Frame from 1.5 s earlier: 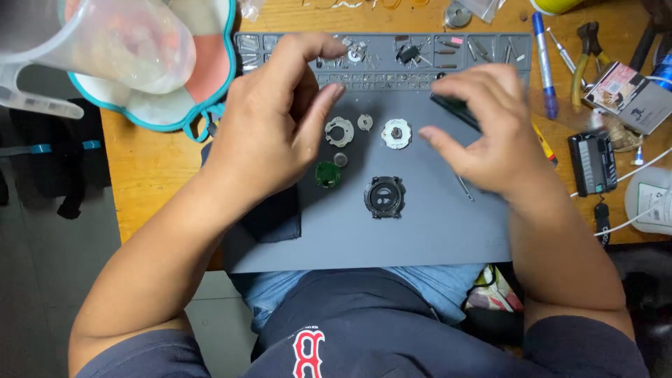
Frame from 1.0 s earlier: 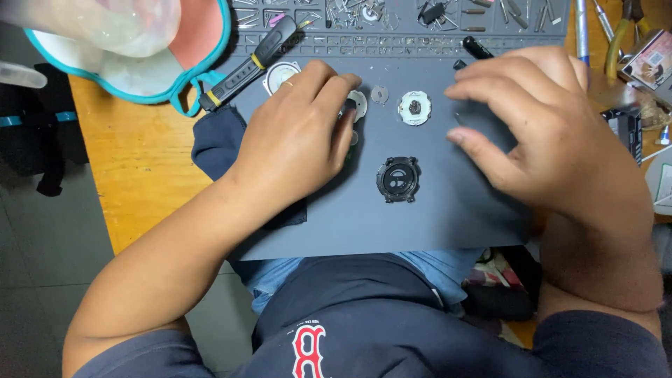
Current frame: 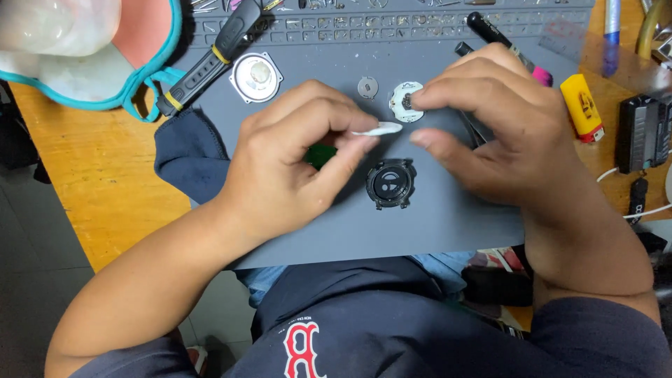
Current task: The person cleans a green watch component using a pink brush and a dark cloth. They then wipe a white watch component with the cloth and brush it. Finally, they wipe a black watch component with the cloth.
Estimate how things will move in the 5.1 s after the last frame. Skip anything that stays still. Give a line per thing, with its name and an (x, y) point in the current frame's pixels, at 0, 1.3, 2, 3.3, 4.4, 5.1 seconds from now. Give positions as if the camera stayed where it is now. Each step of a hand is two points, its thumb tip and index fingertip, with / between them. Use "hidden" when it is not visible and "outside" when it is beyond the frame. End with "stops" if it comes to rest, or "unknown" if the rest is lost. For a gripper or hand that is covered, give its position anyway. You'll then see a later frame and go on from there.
white plastic watch ring: (378, 129) (386, 125) (452, 73) (450, 104) stops
green watch circuit board: (319, 156) hidden (321, 151) (345, 135) (345, 88) (322, 94)
pink brush with black handle: (510, 49) (510, 49) (510, 49) (510, 49) (595, 12) (430, 67)
left hand: (372, 136)/(371, 128) (370, 150)/(378, 151) (321, 172)/(309, 137) (344, 143)/(334, 140) (334, 88)/(333, 84) (308, 107)/(300, 103)
right hand: (412, 136)/(419, 101) (386, 151)/(398, 124) (463, 94)/(446, 49) outside (596, 16)/outside (447, 81)/(503, 49)

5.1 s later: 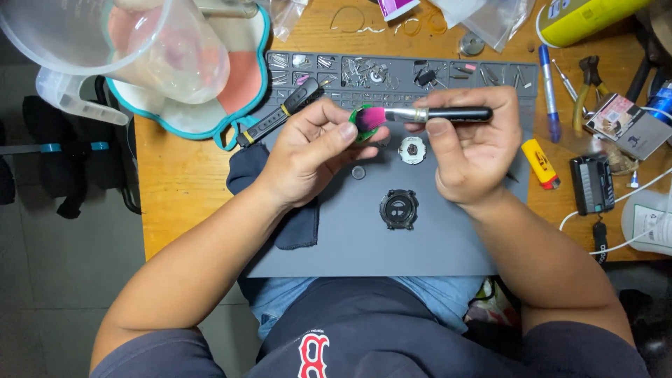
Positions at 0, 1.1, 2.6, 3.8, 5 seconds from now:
green watch circuit board: (363, 123) (368, 132) (367, 142) (364, 125) (372, 152)
pink brush with black handle: (423, 113) (411, 171) (442, 147) (415, 139) (442, 125)
left hand: (352, 132)/(347, 130) (355, 138)/(366, 108) (355, 153)/(375, 121) (355, 133)/(370, 117) (372, 167)/(384, 147)
right hand: (433, 119)/(461, 105) (407, 178)/(409, 163) (438, 147)/(451, 139) (411, 140)/(420, 133) (392, 182)/(411, 163)

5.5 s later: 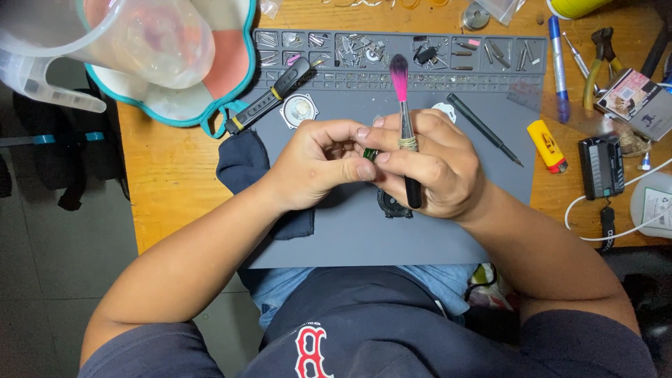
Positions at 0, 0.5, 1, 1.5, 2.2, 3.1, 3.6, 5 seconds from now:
green watch circuit board: (371, 154) (370, 159) (373, 162) (374, 161) (362, 125) (362, 123) (363, 116) (362, 111)
pink brush with black handle: (406, 130) (405, 138) (408, 137) (413, 132) (435, 131) (430, 124) (443, 131) (434, 134)
left hand: (373, 166)/(376, 148) (377, 179)/(377, 157) (378, 173)/(381, 167) (365, 167)/(383, 163) (357, 140)/(375, 106) (374, 144)/(366, 101) (362, 138)/(368, 94) (362, 135)/(367, 87)
right hand: (359, 161)/(375, 160) (365, 167)/(380, 166) (363, 168)/(388, 170) (365, 173)/(393, 166) (443, 136)/(427, 117) (441, 121)/(417, 116) (468, 138)/(440, 117) (445, 126)/(417, 126)

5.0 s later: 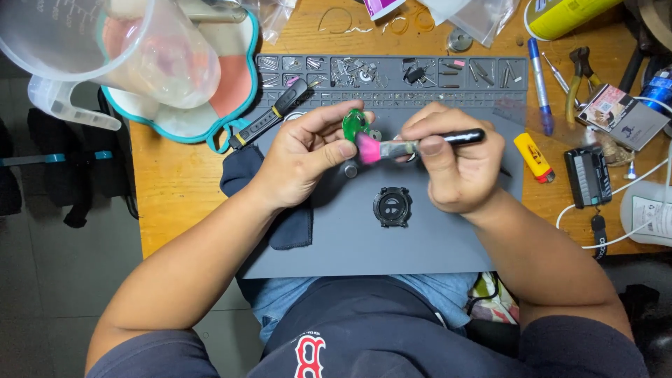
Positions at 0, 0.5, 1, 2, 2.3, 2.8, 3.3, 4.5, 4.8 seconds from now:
green watch circuit board: (355, 126) (358, 131) (356, 129) (354, 128) (350, 139) (350, 124) (350, 121) (318, 109) (281, 87)
pink brush with black handle: (418, 145) (412, 146) (430, 129) (407, 137) (427, 128) (406, 139) (407, 154) (490, 121) (488, 142)
left hand: (355, 147)/(359, 104) (357, 154)/(365, 118) (351, 143)/(361, 113) (359, 152)/(357, 116) (365, 149)/(349, 118) (354, 139)/(355, 117) (345, 130)/(361, 119) (313, 122)/(325, 88) (275, 102)/(286, 78)
right hand: (427, 137)/(404, 138) (428, 142)/(401, 136) (438, 120)/(421, 119) (401, 124)/(392, 129) (439, 118)/(416, 118) (404, 127)/(392, 130) (415, 161)/(393, 144) (474, 153)/(480, 134) (340, 220)/(336, 196)

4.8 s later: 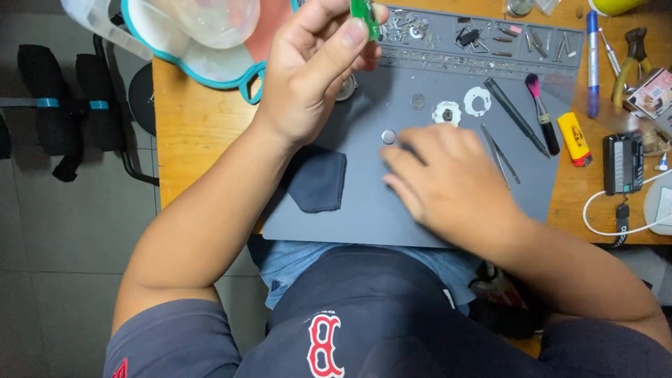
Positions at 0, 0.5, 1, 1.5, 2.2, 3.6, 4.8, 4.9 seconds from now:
green watch circuit board: (364, 15) (368, 22) (365, 45) (409, 61) (455, 77) (429, 91) (451, 97) (446, 106)
dark navy cloth: (315, 180) (312, 191) (572, 70) (410, 95) (416, 107) (413, 115) (424, 105) (414, 116)
left hand: (357, 31)/(367, 6) (358, 37)/outside (365, 76)/(363, 5) (417, 131)/(397, 110) (387, 78)/(423, 95) (414, 98)/(414, 104) (387, 72)/(407, 82) (391, 70)/(403, 85)
right hand: (388, 181)/(388, 154) (334, 201)/(328, 199) (624, 93)/(633, 14) (435, 113)/(431, 98) (457, 85)/(448, 72) (437, 83)/(432, 89) (470, 88)/(462, 94) (464, 93)/(453, 100)

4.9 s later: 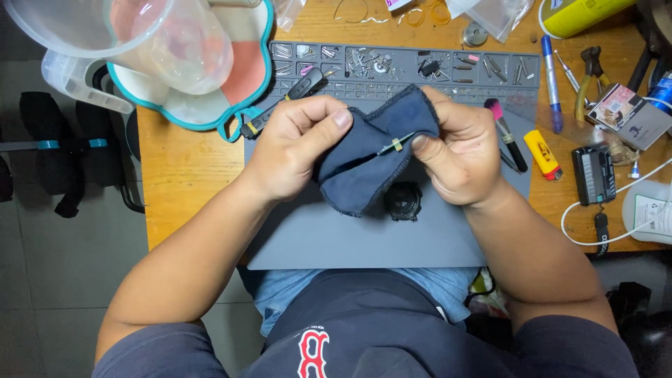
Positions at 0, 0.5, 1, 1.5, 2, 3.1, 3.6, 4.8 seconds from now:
green watch circuit board: (396, 144) (382, 129) (378, 132) (380, 137) (382, 125) (377, 123) (379, 134) (381, 128)
left hand: (345, 114)/(359, 126) (369, 147)/(361, 129) (358, 133)/(365, 141) (364, 135)/(370, 140) (364, 135)/(368, 132) (354, 131)/(358, 127) (363, 136)/(367, 136) (364, 136)/(365, 127)
right hand: (409, 133)/(403, 138) (392, 128)/(393, 134) (386, 127)/(385, 136) (386, 130)/(389, 141) (387, 123)/(386, 126) (385, 124)/(384, 125) (380, 134)/(388, 135) (383, 125)/(389, 131)

